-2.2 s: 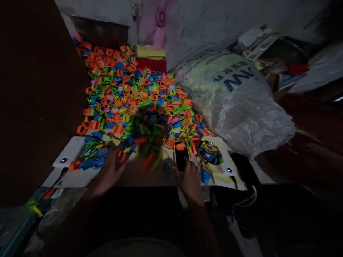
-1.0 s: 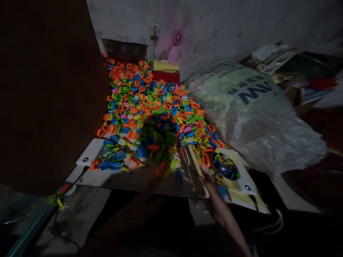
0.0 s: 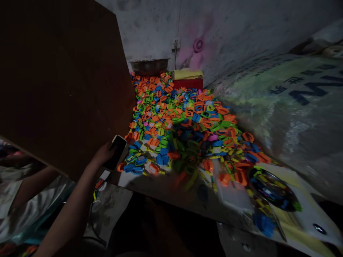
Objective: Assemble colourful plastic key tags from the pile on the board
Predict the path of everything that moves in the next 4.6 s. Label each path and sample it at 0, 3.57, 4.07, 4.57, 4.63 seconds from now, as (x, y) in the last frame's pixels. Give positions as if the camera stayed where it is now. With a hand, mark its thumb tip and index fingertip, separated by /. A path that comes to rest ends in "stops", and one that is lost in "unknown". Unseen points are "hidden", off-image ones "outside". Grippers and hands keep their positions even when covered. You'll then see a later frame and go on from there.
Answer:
smartphone in pale case: (115, 152) (123, 153) stops
left hand: (116, 147)/(115, 145) (192, 189)/(200, 176) (224, 148)/(235, 149) unknown
right hand: (144, 224)/(143, 211) (221, 181)/(225, 169) (220, 183)/(219, 173) (246, 150)/(250, 147) (245, 146)/(248, 145)

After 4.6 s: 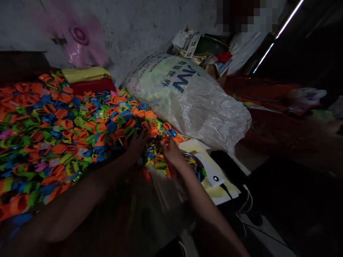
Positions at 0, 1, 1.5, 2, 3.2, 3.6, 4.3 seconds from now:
orange plastic key tag: hidden hidden hidden hidden (153, 192) (155, 197) outside
left hand: (142, 145)/(152, 139) (141, 145)/(150, 142) (146, 149)/(151, 141) (156, 165)/(158, 164) (139, 181)/(147, 174) (122, 246)/(124, 219) outside
right hand: (162, 142)/(165, 138) (137, 163)/(136, 162) (144, 183)/(141, 176) unknown

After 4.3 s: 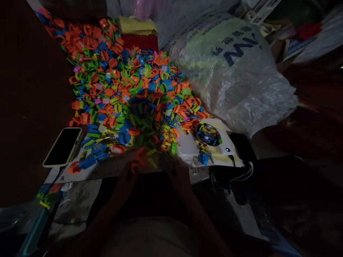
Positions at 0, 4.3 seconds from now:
orange plastic key tag: (136, 167) (143, 178)
left hand: (140, 168)/(138, 162) (147, 180)/(144, 170)
right hand: (167, 166)/(169, 158) (175, 154)/(176, 153)

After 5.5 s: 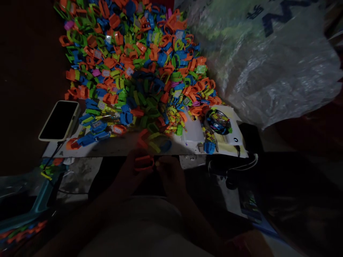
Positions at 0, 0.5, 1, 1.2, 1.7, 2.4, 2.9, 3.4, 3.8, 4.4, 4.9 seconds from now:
orange plastic key tag: (118, 130) (118, 130) (118, 130) (118, 130) (118, 130) hidden hidden (134, 139) (143, 154) (148, 159) (148, 161)
orange plastic key tag: (144, 163) (142, 163) (141, 163) (141, 164) (127, 153) hidden hidden hidden hidden hidden hidden
small yellow-capped pin: hidden hidden hidden hidden hidden hidden (185, 142) (162, 161) (165, 159) (163, 160) (183, 135)
left hand: (152, 167)/(145, 153) (148, 167)/(145, 153) (148, 168)/(143, 148) (149, 167)/(142, 149) (134, 154)/(131, 141) (120, 132)/(123, 129) (124, 132)/(127, 129) (142, 146)/(146, 146) (149, 160)/(146, 148) (156, 165)/(153, 153) (156, 167)/(154, 156)
right hand: (159, 165)/(158, 161) (157, 168)/(153, 166) (156, 168)/(155, 168) (154, 170)/(151, 167) (152, 163)/(153, 155) (171, 138)/(170, 137) (185, 145)/(184, 143) (165, 156)/(159, 161) (165, 158)/(160, 159) (166, 160)/(165, 156) (178, 133)/(180, 131)

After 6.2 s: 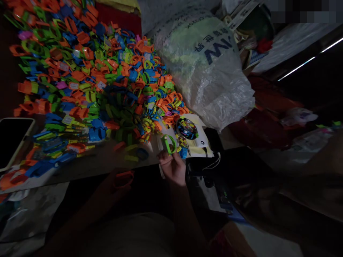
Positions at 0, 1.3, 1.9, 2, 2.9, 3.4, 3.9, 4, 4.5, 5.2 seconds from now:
orange plastic key tag: (124, 179) (122, 177) (123, 177) (122, 177) (126, 181) (123, 188) (63, 143) (59, 140) hidden hidden
orange plastic key tag: (119, 146) (119, 146) (119, 146) (119, 146) (119, 146) (119, 146) (119, 146) (119, 146) (111, 149) (109, 162)
green plastic key tag: (169, 144) (152, 142) stops
small yellow-capped pin: hidden (166, 160) (137, 175) (129, 184) (138, 179) (135, 188) (77, 135) (74, 132) hidden hidden
small yellow-capped pin: hidden hidden hidden hidden hidden hidden hidden hidden (141, 154) (133, 160)
left hand: (130, 183)/(129, 171) (129, 182)/(126, 171) (126, 182)/(122, 167) (124, 181)/(121, 171) (131, 186)/(128, 171) (131, 188)/(131, 177) (73, 142)/(67, 130) (69, 138)/(59, 124) (120, 149)/(121, 146) (118, 167)/(126, 158)
right hand: (172, 147)/(170, 155) (163, 160)/(166, 153) (136, 179)/(131, 173) (130, 185)/(122, 175) (143, 181)/(141, 178) (130, 190)/(135, 191) (160, 137)/(161, 133) (160, 136)/(161, 132) (142, 154)/(141, 153) (132, 162)/(133, 159)

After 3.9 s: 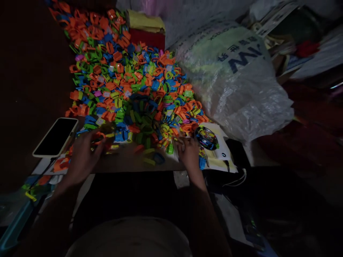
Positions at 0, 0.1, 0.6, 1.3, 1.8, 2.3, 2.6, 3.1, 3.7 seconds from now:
orange plastic key tag: (139, 148) (139, 148) (137, 150) (142, 161) (137, 172) (83, 131) hidden hidden hidden
yellow plastic key tag: (149, 161) (149, 161) (149, 161) (149, 161) (149, 161) (149, 161) (149, 161) (145, 165) (137, 169)
small yellow-capped pin: hidden hidden (159, 158) (153, 163) (124, 144) (97, 126) hidden hidden hidden
small yellow-capped pin: hidden hidden hidden hidden hidden hidden (179, 140) (159, 170) (155, 170)
left hand: (106, 141)/(102, 130) (104, 137)/(97, 125) (140, 151)/(141, 149) (140, 167)/(147, 160) (142, 173)/(148, 171) (90, 130)/(89, 126) (137, 155)/(139, 150) (149, 170)/(143, 163) (145, 174)/(142, 161)
right hand: (178, 144)/(179, 140) (178, 143)/(179, 139) (161, 159)/(159, 158) (152, 165)/(153, 162) (146, 174)/(143, 170) (174, 140)/(175, 139) (175, 139)/(178, 139) (159, 173)/(155, 163) (158, 171)/(155, 168)

